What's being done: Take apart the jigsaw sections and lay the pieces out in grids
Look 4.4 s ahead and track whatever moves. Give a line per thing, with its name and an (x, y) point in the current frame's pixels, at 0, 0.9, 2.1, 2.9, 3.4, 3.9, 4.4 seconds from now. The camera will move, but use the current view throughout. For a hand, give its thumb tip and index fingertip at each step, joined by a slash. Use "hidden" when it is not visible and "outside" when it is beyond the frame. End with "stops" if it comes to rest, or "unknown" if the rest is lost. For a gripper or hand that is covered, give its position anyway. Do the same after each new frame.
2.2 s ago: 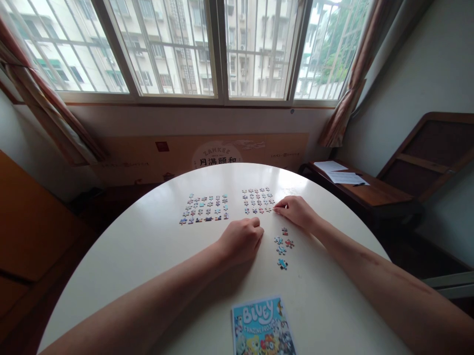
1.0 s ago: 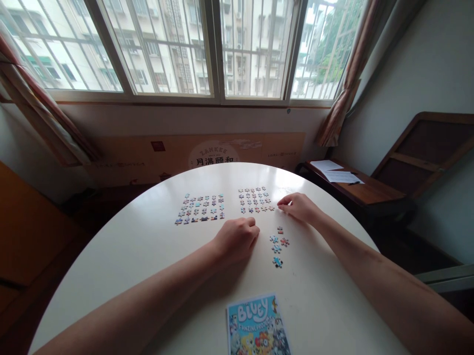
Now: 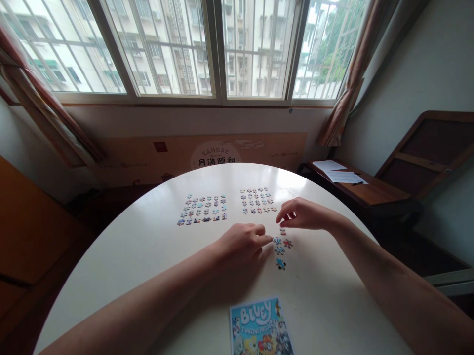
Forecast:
blue and white jigsaw piece: (278, 241) (279, 215) (272, 189) stops
light blue jigsaw piece: (280, 250) (280, 250) (280, 250) (280, 250) (280, 250) (277, 245) (279, 213)
left hand: (262, 244)/(269, 245) (259, 238)/(259, 239) (257, 241)/(257, 243) (262, 249)/(265, 255) (261, 256)/(275, 264) (257, 242)/(257, 250) (257, 242)/(258, 251)
right hand: (282, 225)/(278, 226) (280, 216)/(279, 221) (275, 191)/(270, 188) (276, 190)/(271, 187) (275, 215)/(286, 214) (275, 247)/(290, 236) (279, 214)/(289, 215)

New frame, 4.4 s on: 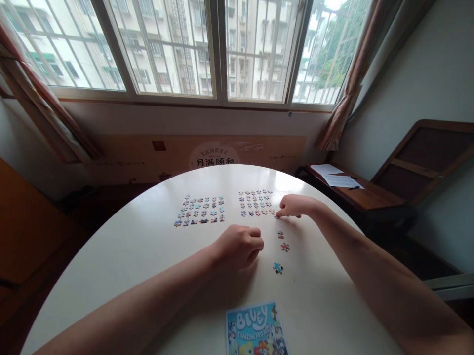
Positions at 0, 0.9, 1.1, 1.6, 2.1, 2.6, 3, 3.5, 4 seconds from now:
light blue jigsaw piece: (277, 216) (274, 198) stops
red and pink jigsaw piece: (285, 247) (285, 247) (285, 247) (285, 247) (285, 247) (285, 247) (285, 247) (294, 235) (280, 204)
right hand: (277, 217)/(287, 218) (279, 199)/(273, 199) (278, 198)/(271, 199) (279, 196)/(270, 197) (279, 196)/(271, 194) (279, 194)/(273, 193) (285, 240)/(297, 234) (297, 241)/(304, 231) (283, 203)/(279, 205)

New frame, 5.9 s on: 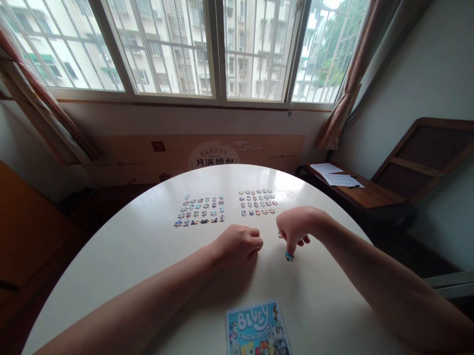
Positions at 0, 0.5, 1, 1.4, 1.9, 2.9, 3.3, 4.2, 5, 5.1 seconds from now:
bright blue and black jigsaw piece: (289, 256) (292, 218) (279, 209) stops
multicolored jigsaw edge piece: (281, 235) (281, 235) (281, 235) (281, 235) (270, 238) (273, 245) (262, 202) (218, 192) stops
left hand: (254, 246)/(250, 255) (254, 246)/(250, 254) (254, 245)/(250, 254) (254, 245)/(250, 254) (252, 249)/(248, 254) (248, 248)/(246, 253) (248, 246)/(249, 250) (240, 251)/(243, 251) (242, 248)/(242, 251) (242, 248)/(242, 252)
right hand: (293, 262)/(298, 247) (294, 219)/(296, 215) (280, 211)/(283, 208) (283, 225)/(285, 220) (279, 240)/(271, 239) (281, 247)/(278, 246) (263, 205)/(262, 203) (218, 193)/(217, 191) (216, 175)/(217, 176) (227, 180)/(227, 180)

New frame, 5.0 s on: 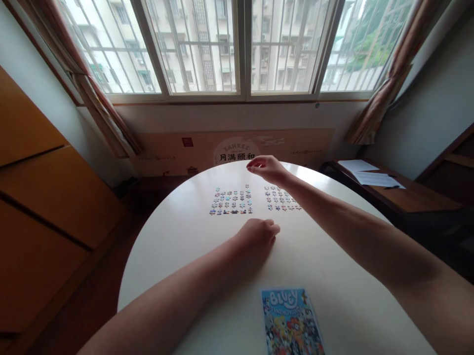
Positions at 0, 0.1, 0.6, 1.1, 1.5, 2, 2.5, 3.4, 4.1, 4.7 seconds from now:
right hand: (248, 169)/(248, 170) (261, 174)/(259, 174) (287, 212)/(286, 211) (284, 217)/(283, 218) stops

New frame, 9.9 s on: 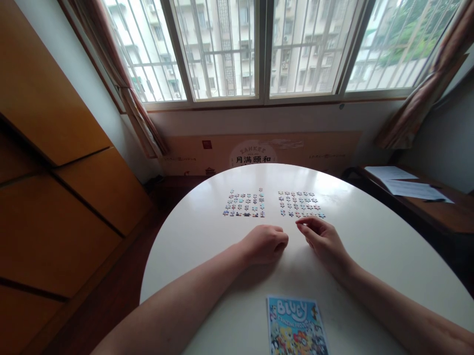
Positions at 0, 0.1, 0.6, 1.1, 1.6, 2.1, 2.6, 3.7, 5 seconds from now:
left hand: (281, 245)/(280, 251) (281, 246)/(280, 251) (280, 246)/(280, 250) (281, 245)/(281, 251) (281, 245)/(280, 251) (280, 245)/(280, 250) (257, 186)/(260, 186) (263, 197)/(264, 194) (264, 197)/(263, 193)

